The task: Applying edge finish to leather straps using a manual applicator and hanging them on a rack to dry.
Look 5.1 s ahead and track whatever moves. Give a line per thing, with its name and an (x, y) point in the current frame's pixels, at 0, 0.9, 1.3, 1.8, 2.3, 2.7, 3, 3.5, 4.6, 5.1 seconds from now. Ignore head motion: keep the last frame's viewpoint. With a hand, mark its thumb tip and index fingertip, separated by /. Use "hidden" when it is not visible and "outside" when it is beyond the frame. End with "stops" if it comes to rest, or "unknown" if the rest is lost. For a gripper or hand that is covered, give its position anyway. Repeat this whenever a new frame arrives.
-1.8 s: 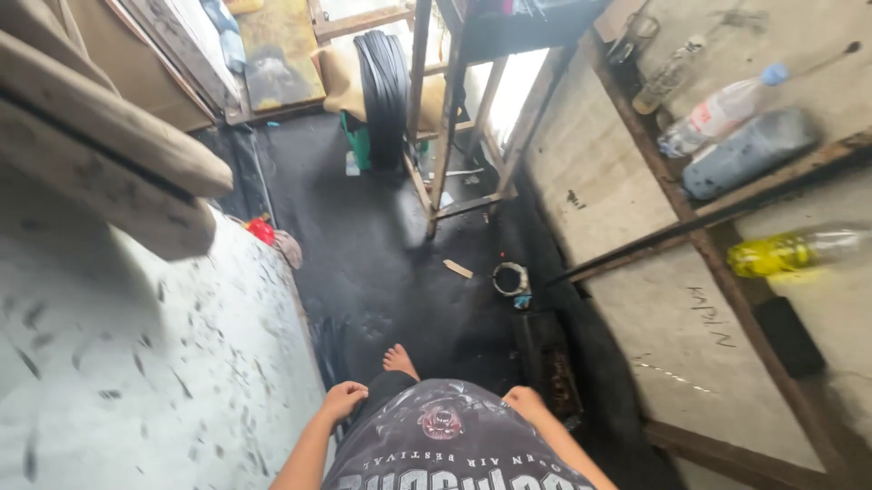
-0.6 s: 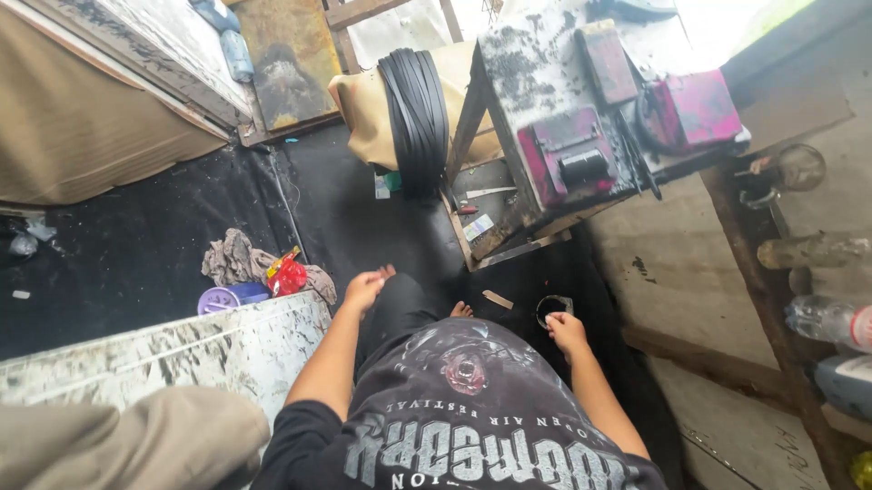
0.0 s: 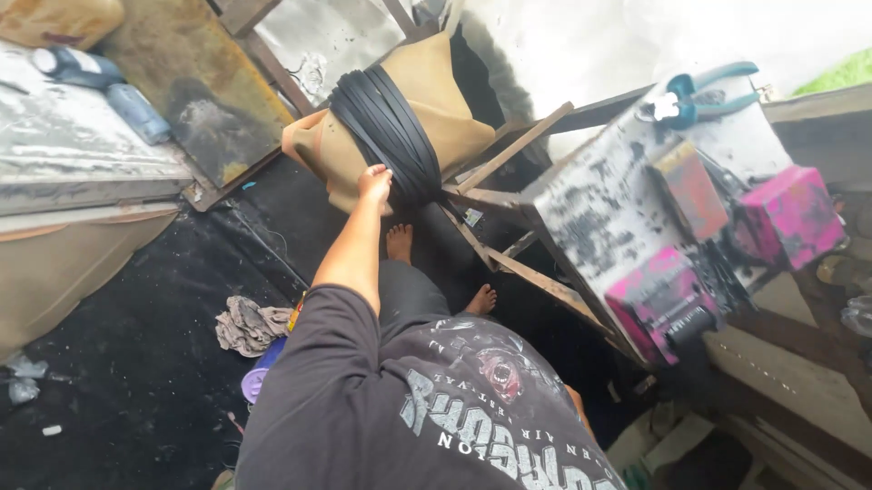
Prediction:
black leather strap: hidden (361, 132) (368, 157) (374, 181) (458, 231) (478, 233) (480, 229) (511, 237) (551, 221) (567, 209)
left hand: (389, 171)/(382, 166) (384, 151)/(380, 153) (379, 174)/(387, 173) (389, 213)/(403, 214) (431, 192)/(446, 185) (464, 198)/(471, 200) (440, 154)/(449, 157) (430, 97)/(438, 100) (449, 56)/(460, 35) (465, 46)/(473, 31)
right hand: (557, 377)/(560, 373) (499, 368)/(501, 357) (465, 296)/(467, 282) (427, 280)/(426, 266) (509, 333)/(517, 317) (536, 361)/(535, 346) (578, 402)/(575, 382) (628, 470)/(642, 450) (685, 474)/(700, 487) (710, 449)/(725, 475)

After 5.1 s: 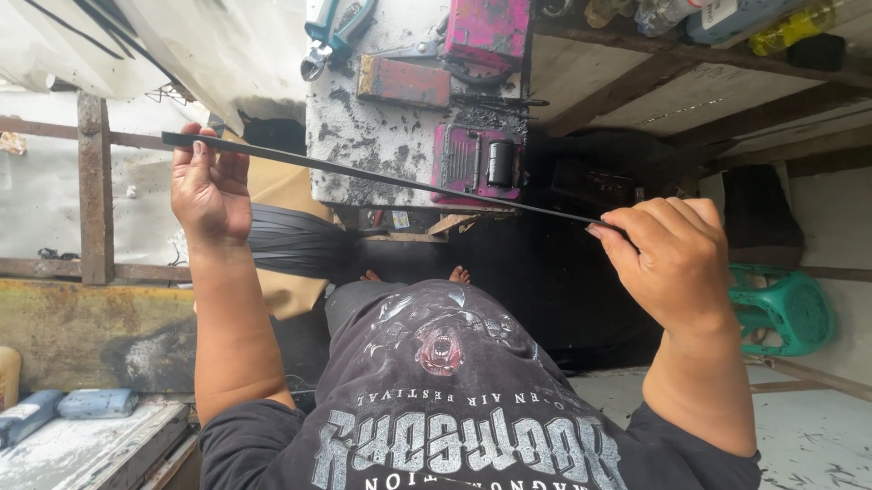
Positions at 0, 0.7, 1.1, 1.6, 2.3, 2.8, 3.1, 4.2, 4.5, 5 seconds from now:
black leather strap: (354, 173) (371, 154) (413, 154) (500, 170) (512, 166) (430, 159) (443, 154) (399, 148) (392, 151) (440, 158)
left hand: (198, 142)/(193, 128) (204, 142)/(206, 129) (288, 138)/(279, 138) (474, 162)/(477, 155) (482, 161)/(482, 154) (399, 168)/(396, 140) (392, 155)/(392, 150) (327, 139)/(320, 141) (316, 134)/(308, 152) (372, 138)/(361, 157)
right hand: (596, 220)/(612, 227) (616, 192)/(622, 189) (588, 172)/(603, 170) (582, 171)/(587, 157) (620, 130)/(583, 143) (566, 159)/(563, 143) (569, 151)/(562, 142) (513, 154)/(502, 159) (504, 154)/(495, 164) (556, 160)/(543, 169)

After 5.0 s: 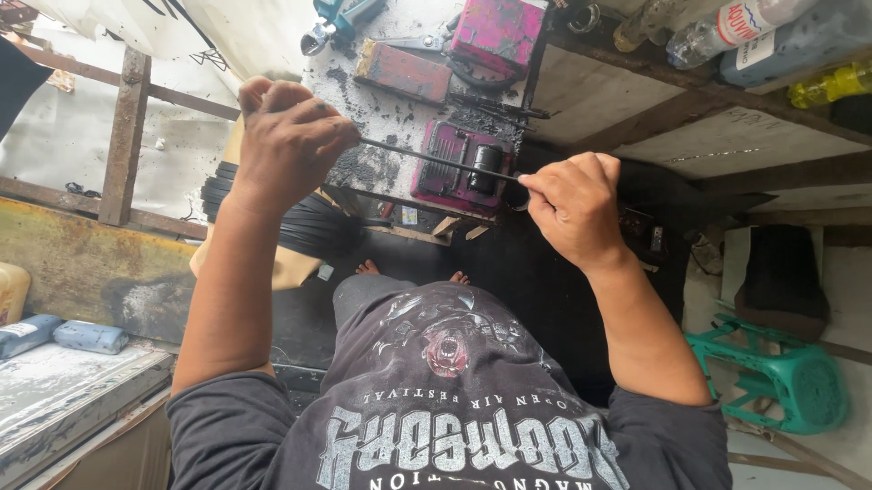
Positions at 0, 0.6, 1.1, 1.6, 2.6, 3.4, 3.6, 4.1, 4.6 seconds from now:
black leather strap: (422, 155) (496, 176) (530, 185) (490, 175) (441, 165) (531, 185) (538, 187) (527, 197) (431, 164)
left hand: (358, 124)/(344, 141) (433, 149)/(427, 162) (476, 166)/(477, 175) (474, 167)/(468, 170) (377, 143)/(368, 152) (473, 166)/(470, 177) (482, 175)/(482, 177) (508, 186)/(507, 181) (370, 148)/(363, 150)
right hand: (540, 178)/(523, 184) (614, 204)/(598, 207) (646, 206)/(636, 204) (526, 179)/(512, 178) (542, 181)/(517, 183) (637, 207)/(610, 207) (624, 207)/(612, 205) (573, 200)/(554, 193) (535, 179)/(504, 179)

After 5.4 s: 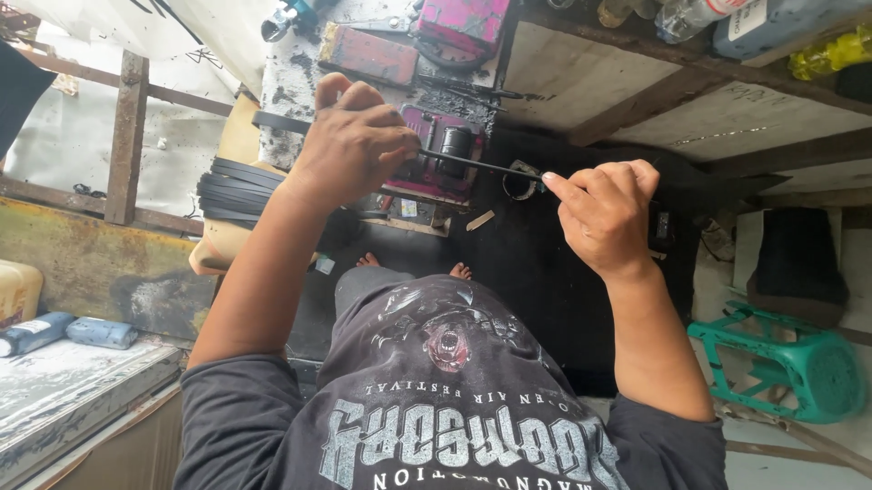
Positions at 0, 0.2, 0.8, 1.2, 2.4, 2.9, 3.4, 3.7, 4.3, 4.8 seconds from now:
black leather strap: (477, 163) (501, 169) (509, 174) (416, 144) (507, 165) (527, 168) (443, 148) (408, 141) (434, 146) (503, 160)
left hand: (411, 146)/(409, 153) (434, 152)/(435, 156) (477, 160)/(475, 153) (355, 134)/(353, 126) (436, 150)/(436, 153) (472, 148)/(471, 145) (373, 136)/(376, 125) (324, 118)/(316, 126) (350, 115)/(337, 135) (413, 141)/(415, 146)
right hand: (577, 182)/(548, 182) (598, 193)/(572, 189) (566, 178)/(546, 168) (525, 166)/(502, 162) (604, 189)/(578, 184) (613, 180)/(592, 171) (544, 169)/(526, 162) (527, 157)/(491, 154) (547, 160)/(516, 164) (614, 185)/(585, 180)

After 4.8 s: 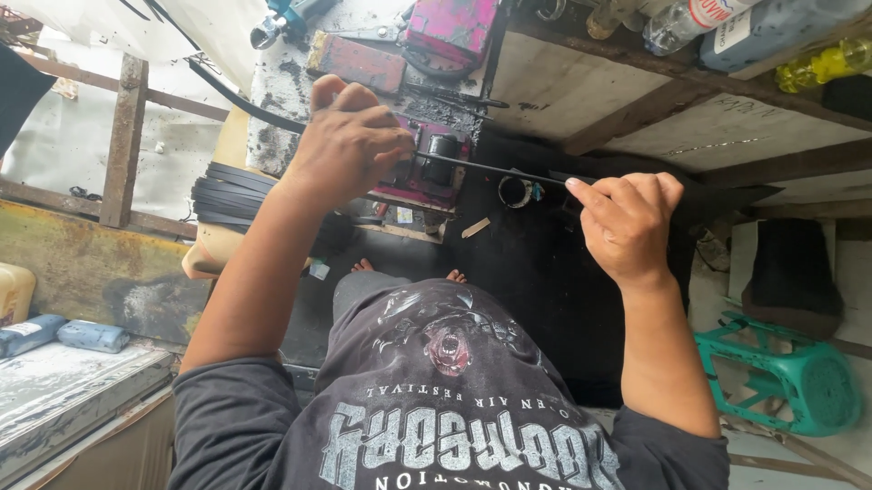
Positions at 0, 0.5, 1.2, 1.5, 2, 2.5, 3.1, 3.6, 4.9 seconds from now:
black leather strap: (490, 167) (523, 181) (439, 155) (411, 146) (428, 155) (491, 168) (538, 176) (517, 174) (432, 155)
left hand: (403, 148)/(404, 153) (449, 155)/(447, 156) (366, 142)/(367, 133) (328, 121)/(319, 134) (340, 125)/(329, 145) (414, 146)/(406, 155) (451, 140)/(456, 146) (466, 149)/(476, 140) (331, 131)/(326, 140)
right hand: (600, 194)/(571, 189) (616, 195)/(596, 185) (543, 174)/(517, 168) (510, 163)/(490, 163) (530, 165)/(502, 170) (597, 188)/(564, 186) (610, 191)/(592, 185) (553, 180)/(537, 166) (527, 169)/(495, 171)

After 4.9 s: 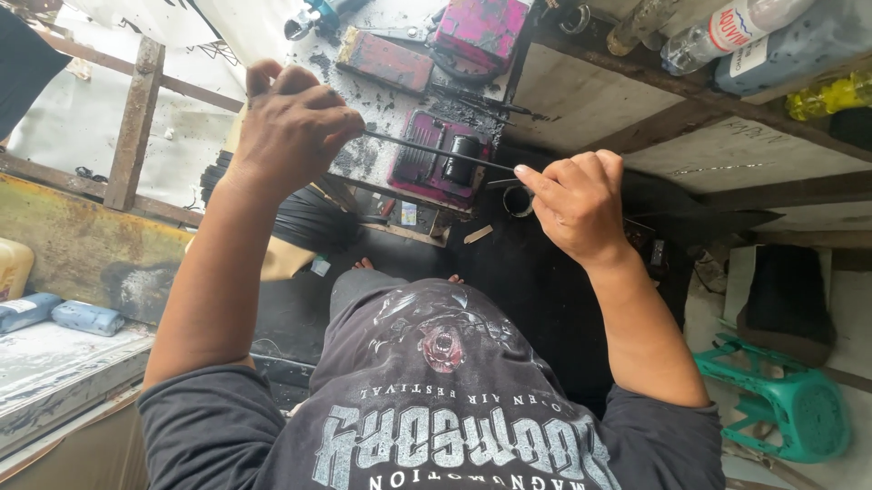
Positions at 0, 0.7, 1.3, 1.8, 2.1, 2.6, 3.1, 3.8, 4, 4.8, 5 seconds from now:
black leather strap: (456, 155) (541, 184) (571, 194) (524, 169) (482, 157) (477, 159) (548, 183) (584, 202) (609, 210) (658, 209) (660, 201)
left hand: (358, 125)/(352, 133) (444, 149)/(439, 160) (502, 159)/(505, 167) (413, 128)/(415, 135) (376, 120)/(366, 133) (368, 116)/(360, 142) (435, 147)/(426, 158) (477, 167)/(468, 168) (501, 171)/(496, 170) (534, 184)/(534, 183) (543, 191)/(542, 184)
right hand: (549, 175)/(518, 174) (629, 213)/(599, 206) (630, 211)/(601, 201) (590, 188)/(573, 183) (551, 175)/(538, 176) (547, 171)/(533, 173) (614, 198)/(594, 196) (656, 220)/(634, 218) (669, 231)/(656, 229) (699, 253)/(707, 243) (697, 247)/(703, 236)

